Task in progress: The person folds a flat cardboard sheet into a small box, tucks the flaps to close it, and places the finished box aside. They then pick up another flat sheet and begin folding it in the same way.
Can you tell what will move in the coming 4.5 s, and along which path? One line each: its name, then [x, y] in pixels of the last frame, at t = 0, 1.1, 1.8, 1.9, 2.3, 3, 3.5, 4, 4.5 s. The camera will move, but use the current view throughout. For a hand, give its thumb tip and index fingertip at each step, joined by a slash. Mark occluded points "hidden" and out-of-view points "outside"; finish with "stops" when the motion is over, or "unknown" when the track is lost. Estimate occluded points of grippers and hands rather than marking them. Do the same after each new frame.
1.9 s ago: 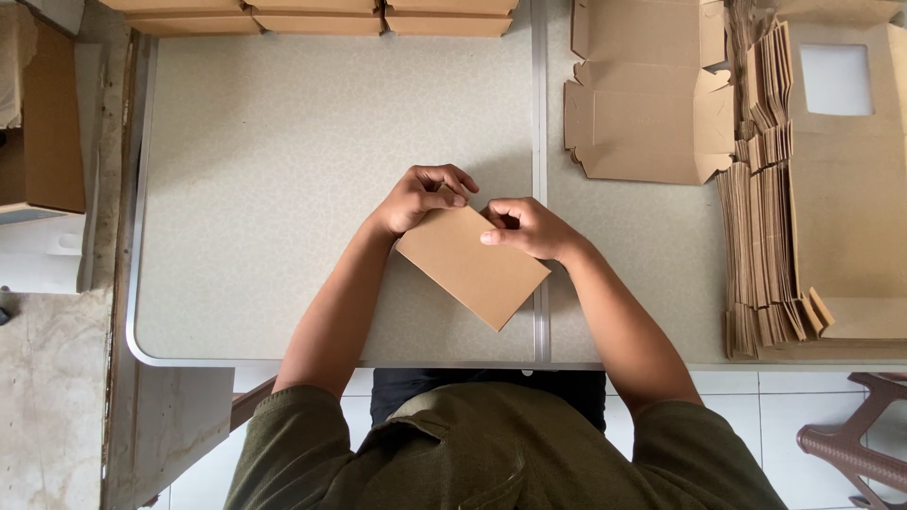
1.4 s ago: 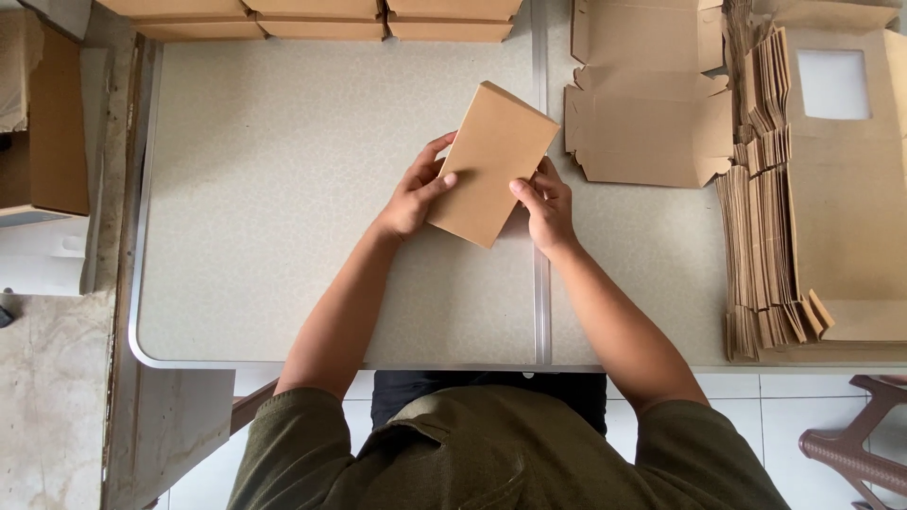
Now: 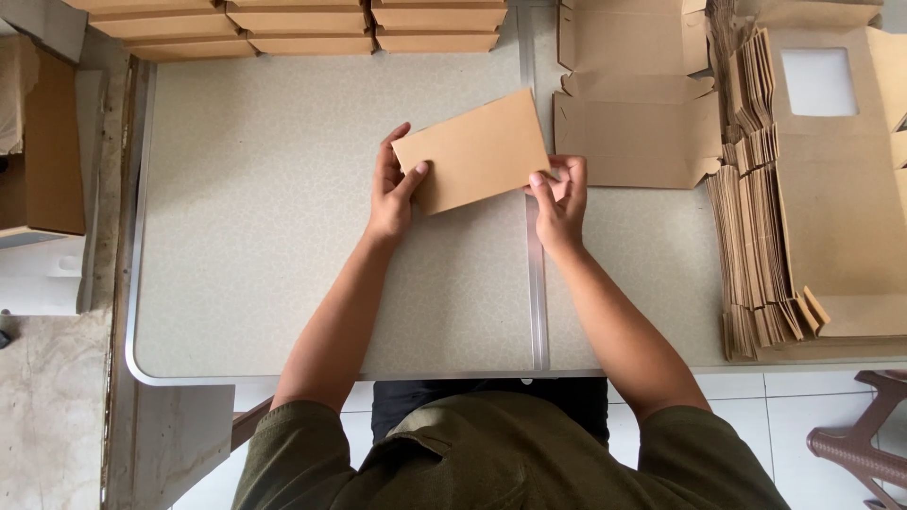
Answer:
folded brown cardboard box: [472, 152] [419, 119] [452, 159] [464, 159] [514, 176] [581, 80] [570, 36] [564, 5] outside
flat die-cut cardboard sheet: [635, 93] [581, 153] [511, 233] [511, 233] [511, 233] [520, 198] [523, 190] [516, 178] [516, 178]
left hand: [421, 166]/[403, 127] [367, 145]/[355, 128] [387, 159]/[384, 129] [404, 167]/[397, 131] [428, 175]/[434, 136] [456, 184]/[459, 159] [463, 185]/[468, 171] [480, 214]/[477, 189] [481, 212]/[478, 191]
right hand: [536, 174]/[552, 160] [523, 226]/[526, 201] [467, 246]/[491, 246] [507, 214]/[539, 210] [585, 158]/[606, 155] [572, 117]/[607, 80] [577, 70]/[587, 41] [573, 40]/[575, 15] [571, 35]/[571, 10]

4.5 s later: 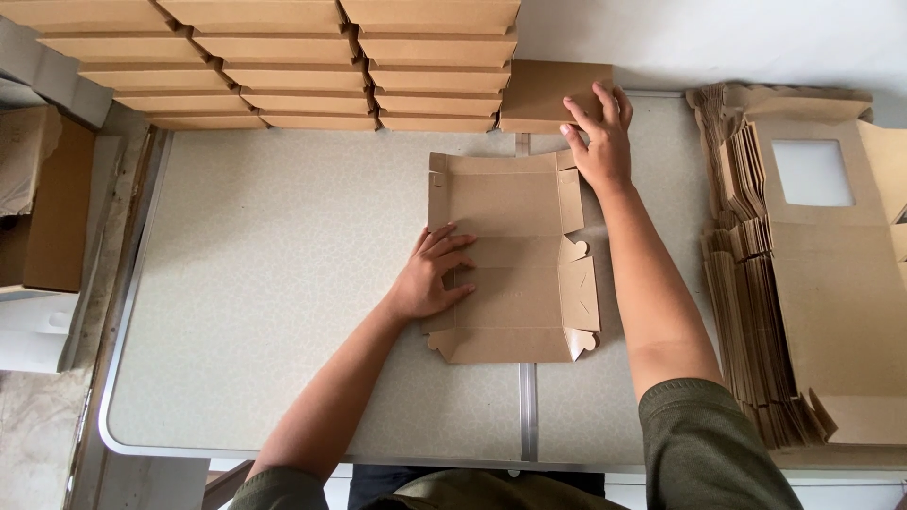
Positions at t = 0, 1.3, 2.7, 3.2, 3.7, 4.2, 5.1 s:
folded brown cardboard box: [556, 96] [551, 163] stops
flat die-cut cardboard sheet: [510, 256] [480, 274] [480, 274] [481, 271] [477, 263] stops
left hand: [474, 289]/[472, 268] [465, 344]/[451, 298] [472, 347]/[468, 330] [448, 341]/[452, 331] [462, 334]/[451, 317] [481, 334]/[451, 305] [440, 332]/[432, 303]
right hand: [566, 123]/[565, 102] [505, 357]/[522, 313] [502, 359]/[510, 346] [524, 335]/[530, 327] [517, 342]/[527, 307] [491, 340]/[519, 302] [535, 339]/[533, 300]

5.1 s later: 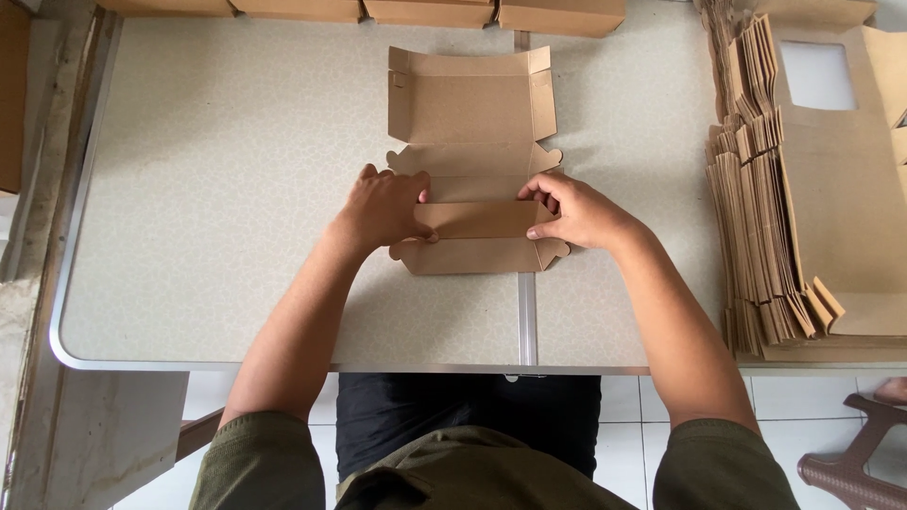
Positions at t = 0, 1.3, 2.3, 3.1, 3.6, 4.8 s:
flat die-cut cardboard sheet: [472, 150] [468, 129] [457, 135] [460, 136] [473, 140] [482, 134]
left hand: [430, 235]/[422, 204] [460, 215]/[443, 182] [458, 221]/[458, 215] [465, 215]/[467, 216] [474, 216]/[467, 218] [430, 185]/[444, 178]
right hand: [531, 240]/[529, 201] [517, 217]/[514, 189] [515, 236]/[506, 190] [544, 223]/[516, 178] [536, 180]/[532, 184] [546, 171]/[634, 96]

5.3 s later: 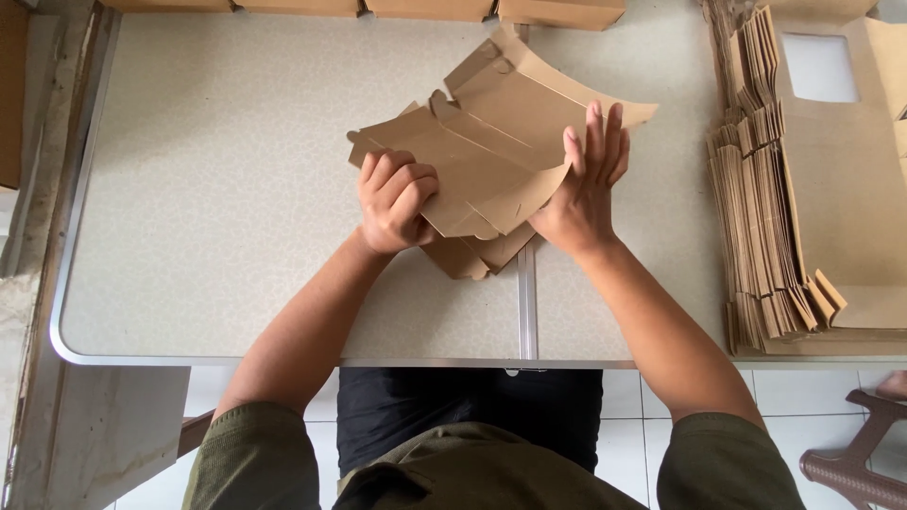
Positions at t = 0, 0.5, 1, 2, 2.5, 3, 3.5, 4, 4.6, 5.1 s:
flat die-cut cardboard sheet: [489, 142] [496, 127] [525, 129] [522, 126] stops
left hand: [426, 193]/[436, 192] [423, 161]/[436, 170] [463, 203]/[465, 178] [469, 201]/[468, 162] [459, 201]/[466, 167] [461, 198]/[457, 161] [462, 196]/[455, 157] [460, 196]/[458, 156] [441, 182]/[451, 158] [398, 148]/[424, 140]
right hand: [504, 169]/[570, 127] [543, 183]/[533, 186] [526, 192]/[527, 192] [491, 204]/[514, 157] [518, 196]/[519, 156] [525, 203]/[528, 166] [530, 193]/[540, 150] [496, 195]/[537, 144] [548, 181]/[540, 144] [509, 186]/[491, 186]

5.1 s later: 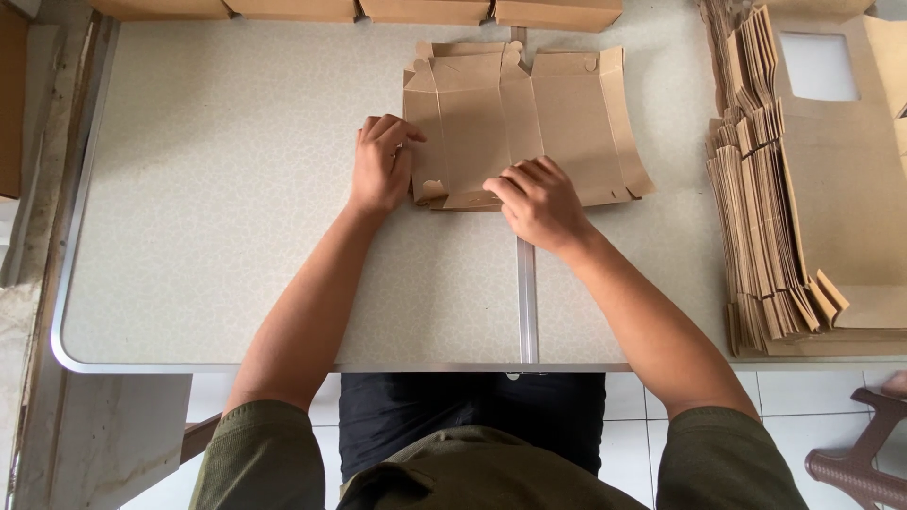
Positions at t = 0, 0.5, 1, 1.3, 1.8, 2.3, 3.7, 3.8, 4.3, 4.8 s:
flat die-cut cardboard sheet: [522, 123] [526, 138] [515, 128] [522, 131] [486, 136] [464, 95] [484, 114] [485, 117] [468, 128] [432, 116]
left hand: [397, 151]/[423, 143] [435, 151]/[445, 151] [430, 151]/[438, 155] [448, 168]/[452, 173] [459, 196]/[464, 199] [443, 165]/[451, 168] [459, 178]/[462, 184] [452, 176]/[466, 183] [483, 198]/[482, 200] [469, 188]/[467, 186]
right hand: [509, 188]/[491, 188] [562, 183]/[543, 197] [521, 192]/[524, 178] [530, 181]/[523, 172] [530, 191]/[549, 179] [500, 186]/[526, 120] [557, 160]/[542, 170] [535, 174]/[521, 186] [538, 164]/[535, 179] [493, 198]/[497, 186]

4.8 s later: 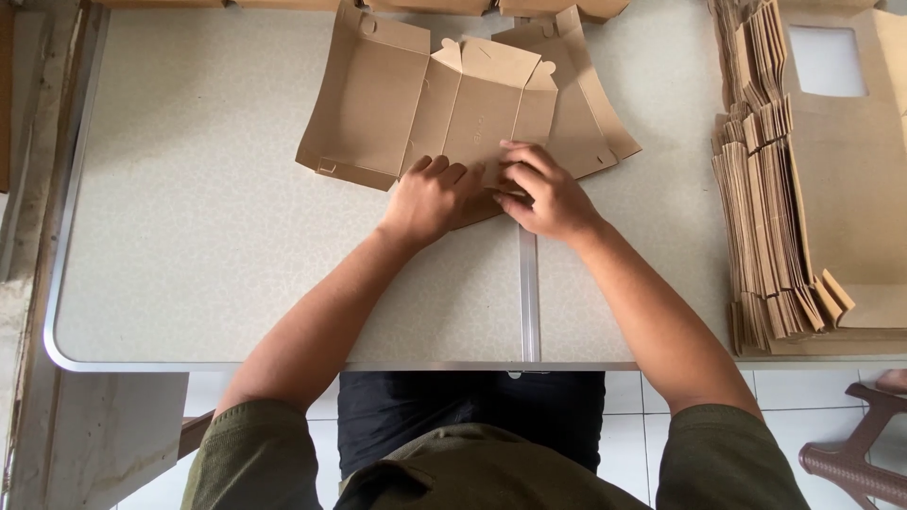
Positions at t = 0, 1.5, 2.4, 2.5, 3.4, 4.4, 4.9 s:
left hand: [473, 185]/[470, 182] [450, 177]/[439, 122] [436, 173]/[440, 129] [436, 173]/[440, 130] [428, 202]/[440, 126] [433, 173]/[435, 124] [422, 176]/[434, 123]
right hand: [496, 195]/[501, 182] [529, 192]/[512, 162] [488, 204]/[492, 187] [483, 204]/[484, 187] [500, 183]/[497, 144] [501, 185]/[500, 143] [504, 189]/[522, 151]

